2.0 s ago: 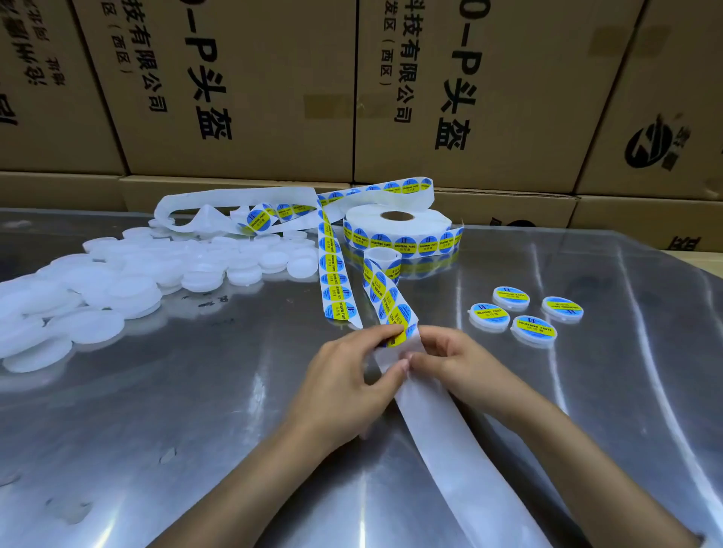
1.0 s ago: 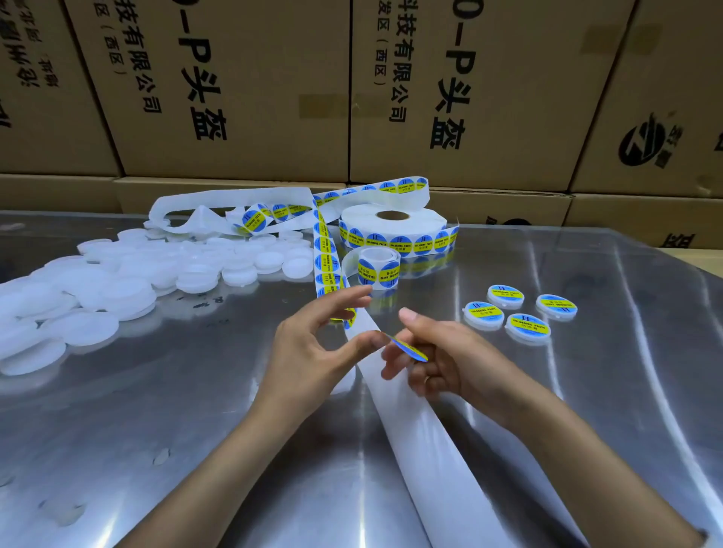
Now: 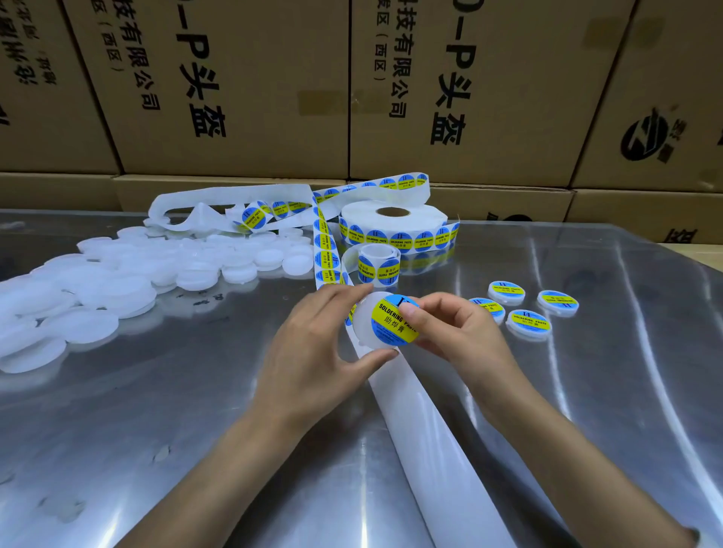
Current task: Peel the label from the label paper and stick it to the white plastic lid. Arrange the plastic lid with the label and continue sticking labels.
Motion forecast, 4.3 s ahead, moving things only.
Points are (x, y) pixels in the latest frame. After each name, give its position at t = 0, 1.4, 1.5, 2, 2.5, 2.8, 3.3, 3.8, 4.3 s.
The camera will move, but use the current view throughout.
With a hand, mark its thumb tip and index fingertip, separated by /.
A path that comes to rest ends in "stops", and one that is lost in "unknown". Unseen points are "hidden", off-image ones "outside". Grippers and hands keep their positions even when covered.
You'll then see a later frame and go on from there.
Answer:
round blue and yellow label: (395, 320) (401, 328) (407, 327) (414, 334) (428, 326) (422, 352) (461, 343) (501, 333) (501, 334)
white plastic lid: (378, 320) (399, 332) (403, 331) (414, 336) (428, 328) (422, 355) (461, 346) (501, 337) (501, 337)
left hand: (395, 349)/(374, 286) (425, 361)/(391, 307) (429, 364)/(395, 301) (434, 355)/(421, 289) (389, 340)/(386, 342) (310, 315)/(308, 313) (203, 339)/(173, 319) (136, 327)/(91, 307) (25, 348)/outside
right hand: (400, 308)/(399, 316) (370, 343)/(385, 284) (365, 344)/(387, 348) (425, 284)/(413, 370) (435, 306)/(448, 354) (453, 303)/(454, 322) (433, 330)/(453, 308) (419, 340)/(439, 315) (418, 342)/(436, 317)

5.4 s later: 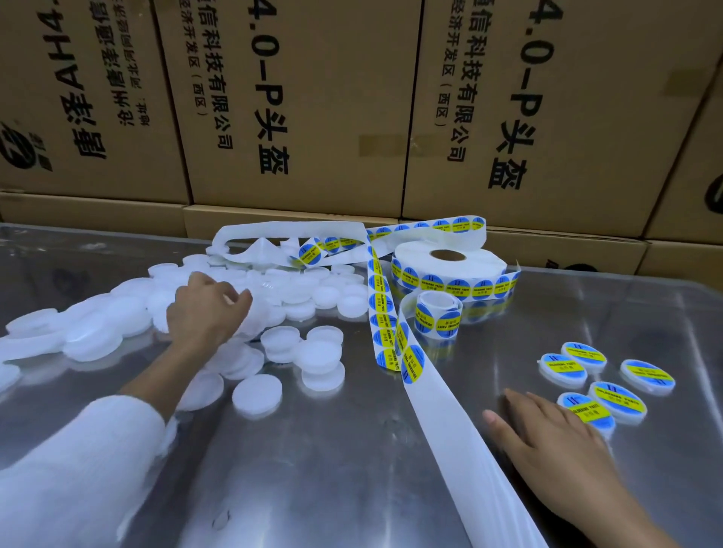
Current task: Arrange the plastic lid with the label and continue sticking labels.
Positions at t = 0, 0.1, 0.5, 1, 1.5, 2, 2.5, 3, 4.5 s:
label backing strip: (448, 429) (448, 429) (453, 434) (478, 460) (498, 488) (480, 498) (486, 503) (523, 537) (523, 537)
round blue and yellow label: (412, 364) (412, 364) (412, 364) (412, 364) (460, 402) (459, 416) (454, 403) (457, 378) (472, 401)
white plastic lid: hidden hidden hidden hidden (398, 424) (398, 424) (398, 424) (398, 424) (473, 423)
left hand: (245, 285)/(232, 295) (266, 287)/(245, 278) (312, 326)/(288, 297) (465, 402)/(448, 358) (495, 461)/(487, 425) (471, 441)/(463, 418) (460, 426)/(465, 430) (438, 371)/(431, 361) (450, 392)/(459, 379)
right hand: (486, 406)/(497, 382) (481, 397)/(485, 387) (462, 435)/(443, 404) (485, 452)/(478, 451) (474, 420)/(457, 438) (465, 440)/(465, 440) (472, 450)/(456, 444) (492, 381)/(490, 408) (499, 396)/(475, 393)

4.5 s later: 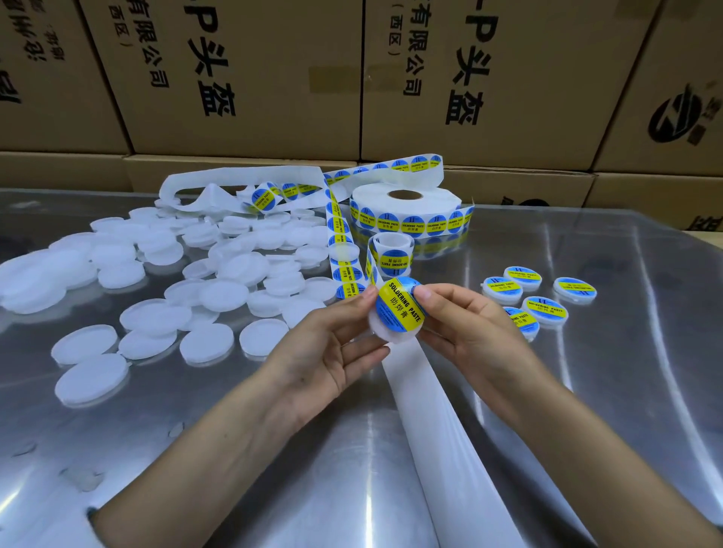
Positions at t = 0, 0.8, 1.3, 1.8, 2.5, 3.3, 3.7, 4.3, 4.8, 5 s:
label backing strip: (420, 390) (420, 390) (420, 390) (420, 390) (420, 390) (427, 399) (438, 400) (436, 408) (432, 409) (430, 410)
round blue and yellow label: (400, 305) (401, 309) (404, 304) (416, 315) (398, 325) (463, 316) (500, 303) stops
white plastic lid: (392, 318) (397, 316) (403, 308) (415, 317) (398, 328) (463, 319) (500, 306) stops
round blue and yellow label: (387, 311) (387, 311) (387, 311) (387, 311) (387, 311) (387, 311) (410, 347) (407, 358) (407, 350) (413, 351)
left hand: (378, 298)/(390, 289) (382, 288)/(397, 290) (384, 286)/(402, 286) (401, 287)/(419, 293) (396, 301)/(403, 286) (407, 363)/(398, 307) (442, 408)/(425, 362) (432, 383)/(415, 323) (440, 369)/(421, 331) (436, 364)/(426, 338)
right hand: (420, 297)/(404, 299) (409, 299)/(408, 301) (401, 300)/(408, 265) (430, 268)/(419, 339) (403, 284)/(410, 347) (458, 317)/(456, 323) (445, 298)/(447, 290) (415, 353)/(426, 366) (429, 368)/(419, 366) (431, 373)/(420, 370)

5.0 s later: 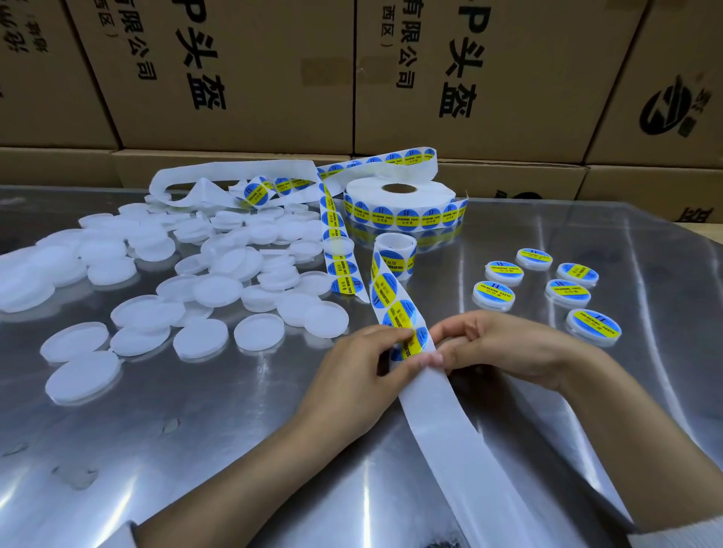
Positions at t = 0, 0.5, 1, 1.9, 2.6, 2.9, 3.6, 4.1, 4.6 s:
label backing strip: (427, 401) (437, 402) (443, 399) (434, 402) stops
round blue and yellow label: (410, 342) (410, 333) (382, 314) (407, 325) (419, 274) (404, 290) (398, 307) stops
white plastic lid: (325, 320) (325, 320) hidden hidden (332, 307) (375, 296) (391, 310) (395, 313) (400, 313)
left hand: (432, 355)/(422, 330) (427, 351)/(425, 364) (363, 290)/(378, 286) (398, 291)/(407, 307) (335, 294)/(333, 312) (355, 270)/(375, 284) (376, 277)/(401, 295) (382, 282)/(408, 296) (382, 281)/(409, 298)
right hand: (428, 364)/(417, 362) (428, 363)/(421, 365) (435, 369)/(431, 374) (405, 315)/(418, 344) (433, 275)/(426, 284) (416, 286)/(420, 302) (402, 296)/(417, 315) stops

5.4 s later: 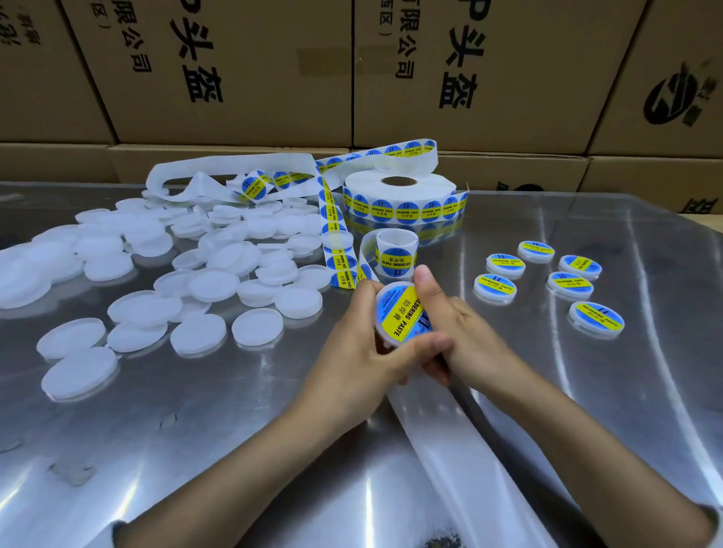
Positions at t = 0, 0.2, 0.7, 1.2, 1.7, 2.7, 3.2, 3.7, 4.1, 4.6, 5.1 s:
label backing strip: (425, 404) (425, 404) (425, 404) (425, 404) (425, 404) (469, 382) (458, 381) (441, 383) (474, 376) (429, 392) (429, 392)
round blue and yellow label: (403, 314) (398, 312) (417, 308) (450, 336) (540, 305) (549, 306) stops
white plastic lid: (403, 315) (398, 315) (416, 311) (449, 340) (540, 308) (549, 309) stops
round blue and yellow label: (374, 308) (374, 308) (374, 308) (374, 308) (374, 308) (374, 308) (374, 308) (394, 319) (359, 255) (403, 317) (395, 294)
white plastic lid: (298, 302) (298, 302) (298, 302) (299, 295) (301, 296) (340, 336) (336, 345) (336, 345) (336, 345) (336, 345) (328, 333)
left hand: (447, 327)/(414, 308) (411, 292)/(404, 311) (368, 269)/(378, 337) (338, 319)/(317, 288) (338, 318)/(318, 290) (335, 290)/(336, 313) (366, 305)/(365, 295) (402, 329)/(403, 315) (341, 251)/(342, 246) (385, 304)/(367, 252) (357, 352)/(338, 311)
right hand: (415, 263)/(415, 358) (407, 267)/(406, 371) (418, 256)/(424, 339) (444, 302)/(447, 302) (462, 309)/(484, 293) (437, 332)/(410, 321) (419, 335)/(395, 320) (406, 344)/(392, 337) (430, 316)/(431, 299) (382, 307)/(387, 336) (409, 281)/(408, 295)

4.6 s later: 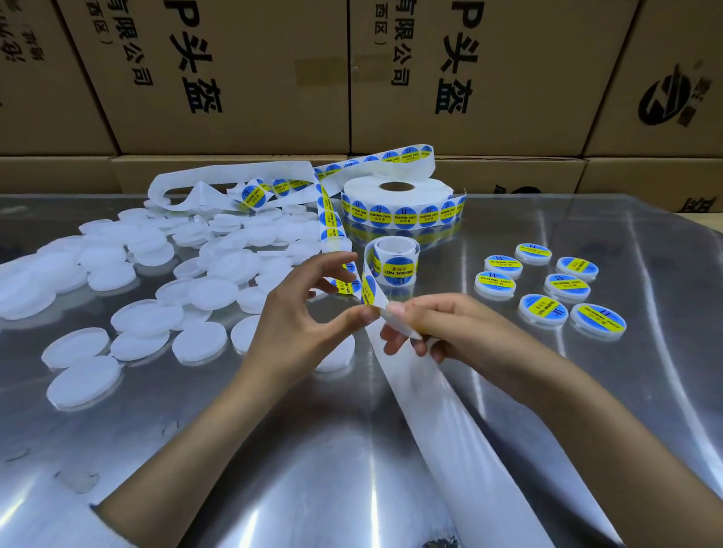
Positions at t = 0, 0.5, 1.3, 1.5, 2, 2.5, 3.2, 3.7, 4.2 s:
round blue and yellow label: (399, 322) (391, 299) (385, 315) (388, 315) (383, 308) (404, 315) (411, 314) (457, 322) (550, 317)
white plastic lid: (336, 353) (326, 339) (384, 322) (385, 320) (380, 312) (402, 319) (410, 317) (456, 324) (549, 320)
left hand: (380, 310)/(363, 259) (355, 357)/(337, 317) (404, 352)/(387, 244) (408, 352)/(384, 242) (409, 344)/(377, 240) (429, 352)/(402, 252) (411, 338)/(422, 330) (369, 332)/(375, 333) (348, 321)/(350, 324)
right hand: (377, 313)/(383, 341) (404, 286)/(403, 300) (392, 301)/(403, 315) (394, 301)/(409, 313) (381, 305)/(398, 266) (394, 275)/(379, 323) (417, 277)/(388, 311) (470, 298)/(457, 295) (459, 314)/(481, 304)

